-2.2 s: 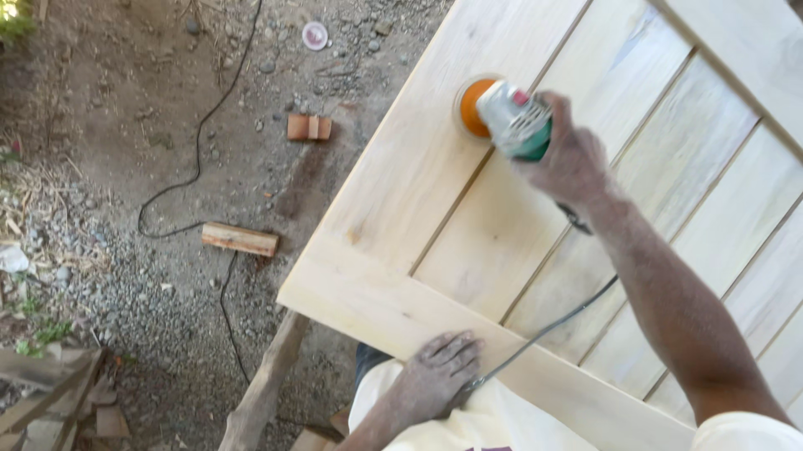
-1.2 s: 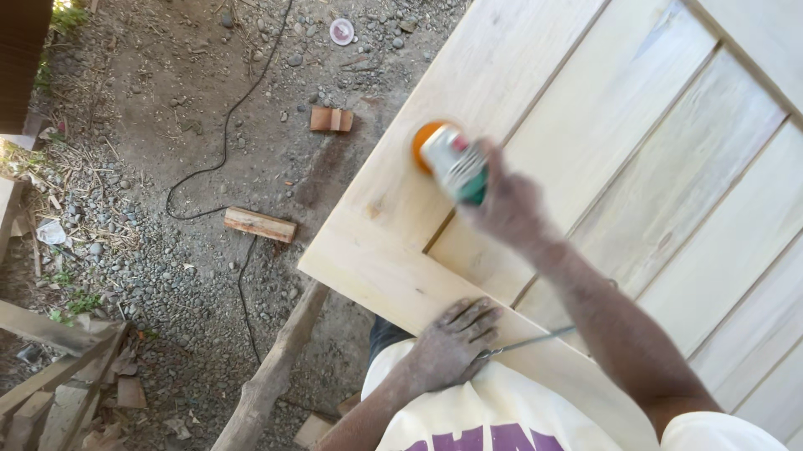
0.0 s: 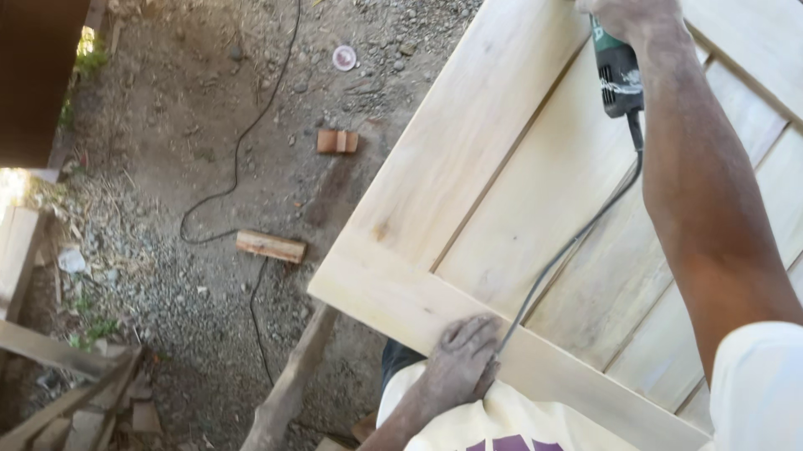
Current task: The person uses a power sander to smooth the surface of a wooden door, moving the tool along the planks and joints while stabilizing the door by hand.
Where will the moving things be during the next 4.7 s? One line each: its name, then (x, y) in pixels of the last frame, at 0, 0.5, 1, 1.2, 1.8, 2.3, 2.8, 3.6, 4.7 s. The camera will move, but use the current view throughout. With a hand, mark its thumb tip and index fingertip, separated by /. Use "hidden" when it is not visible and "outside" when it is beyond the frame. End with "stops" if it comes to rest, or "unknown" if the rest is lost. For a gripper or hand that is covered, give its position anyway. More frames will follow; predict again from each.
green corded power sander with orange disc: (609, 31) (394, 211) (368, 279) (337, 291) (385, 322) (506, 390) (617, 443) (396, 333) (634, 380)
left hand: (497, 365)/(497, 338) (406, 290)/(415, 267) (369, 303)/(380, 277) (348, 308)/(364, 281) (384, 334)/(404, 312) (512, 412)/(506, 390) (383, 305)/(395, 284) (333, 251)/(341, 217) (480, 328)/(486, 279)
right hand: (589, 17)/outside (398, 230)/(401, 177) (368, 302)/(369, 243) (351, 310)/(348, 255) (388, 335)/(408, 287) (495, 398)/(539, 376) (596, 439)/(649, 450) (382, 353)/(436, 317) (618, 378)/(662, 380)

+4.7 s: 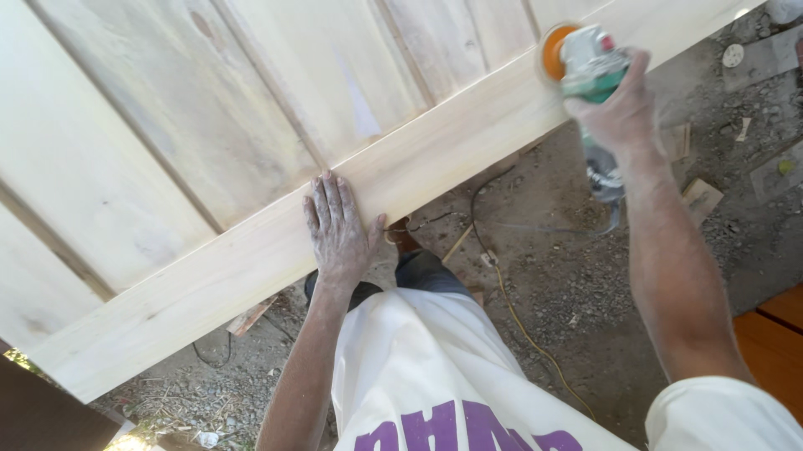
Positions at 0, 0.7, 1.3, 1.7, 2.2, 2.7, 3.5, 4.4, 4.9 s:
green corded power sander with orange disc: (595, 90) (596, 80) (288, 269) (279, 277) (488, 154) outside (535, 123) outside outside
left hand: (382, 216)/(338, 179) (526, 191)/(515, 162) (295, 289)/(319, 265) (288, 298)/(306, 261) (444, 213)/(437, 197) (413, 115)/(345, 85) (419, 135)/(399, 103) (466, 173)/(413, 140) (666, 119)/(638, 70)
right hand: (574, 107)/(627, 55) (572, 103)/(629, 43) (300, 284)/(294, 231) (294, 285)/(288, 250) (475, 176)/(507, 119) (788, 27)/outside (531, 147)/(567, 79) outside outside

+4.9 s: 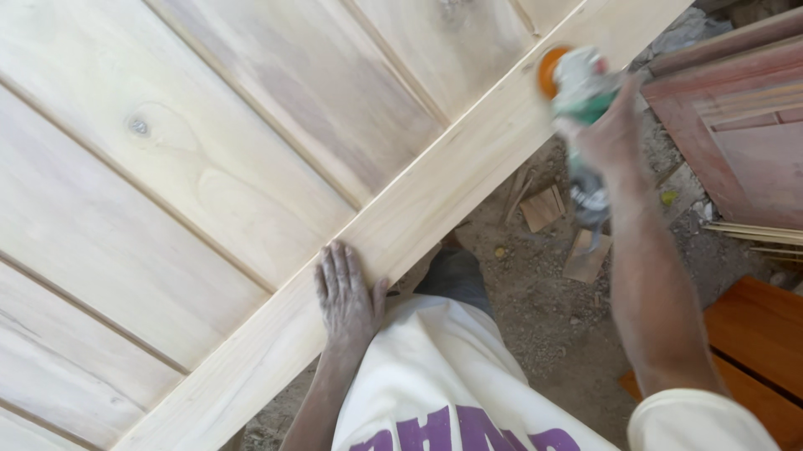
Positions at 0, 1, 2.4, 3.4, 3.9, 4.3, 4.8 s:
green corded power sander with orange disc: (583, 110) outside outside (212, 316) (125, 369) (178, 359) (373, 284)
left hand: (382, 278)/(341, 247) (328, 224)/(271, 210) (381, 174)/(329, 150) (211, 335)/(236, 297) (115, 405)/(145, 364) (174, 385)/(195, 352) (380, 304)/(392, 283)
right hand: (559, 124)/(610, 77) outside outside (220, 323)/(179, 296) (142, 360)/(100, 346) (198, 349)/(171, 325) (384, 296)/(375, 254)

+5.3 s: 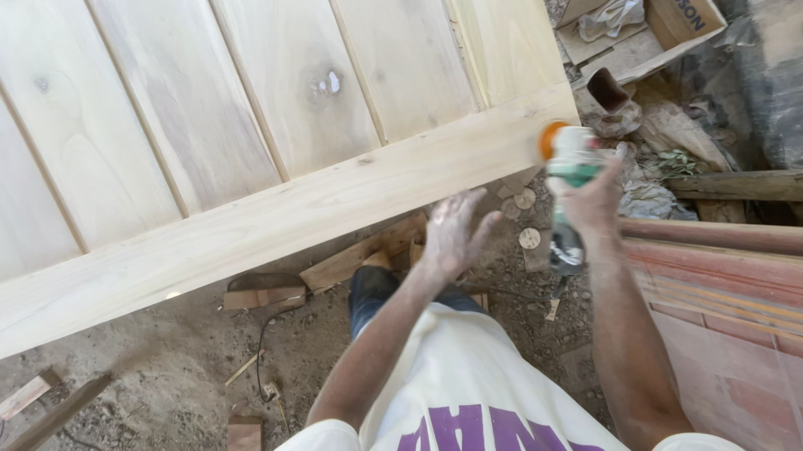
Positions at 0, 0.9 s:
green corded power sander with orange disc: (571, 179) (693, 150)
left hand: (493, 214)/(475, 189) (509, 303)/(505, 305)
right hand: (555, 188)/(598, 161) (725, 140)/(674, 141)

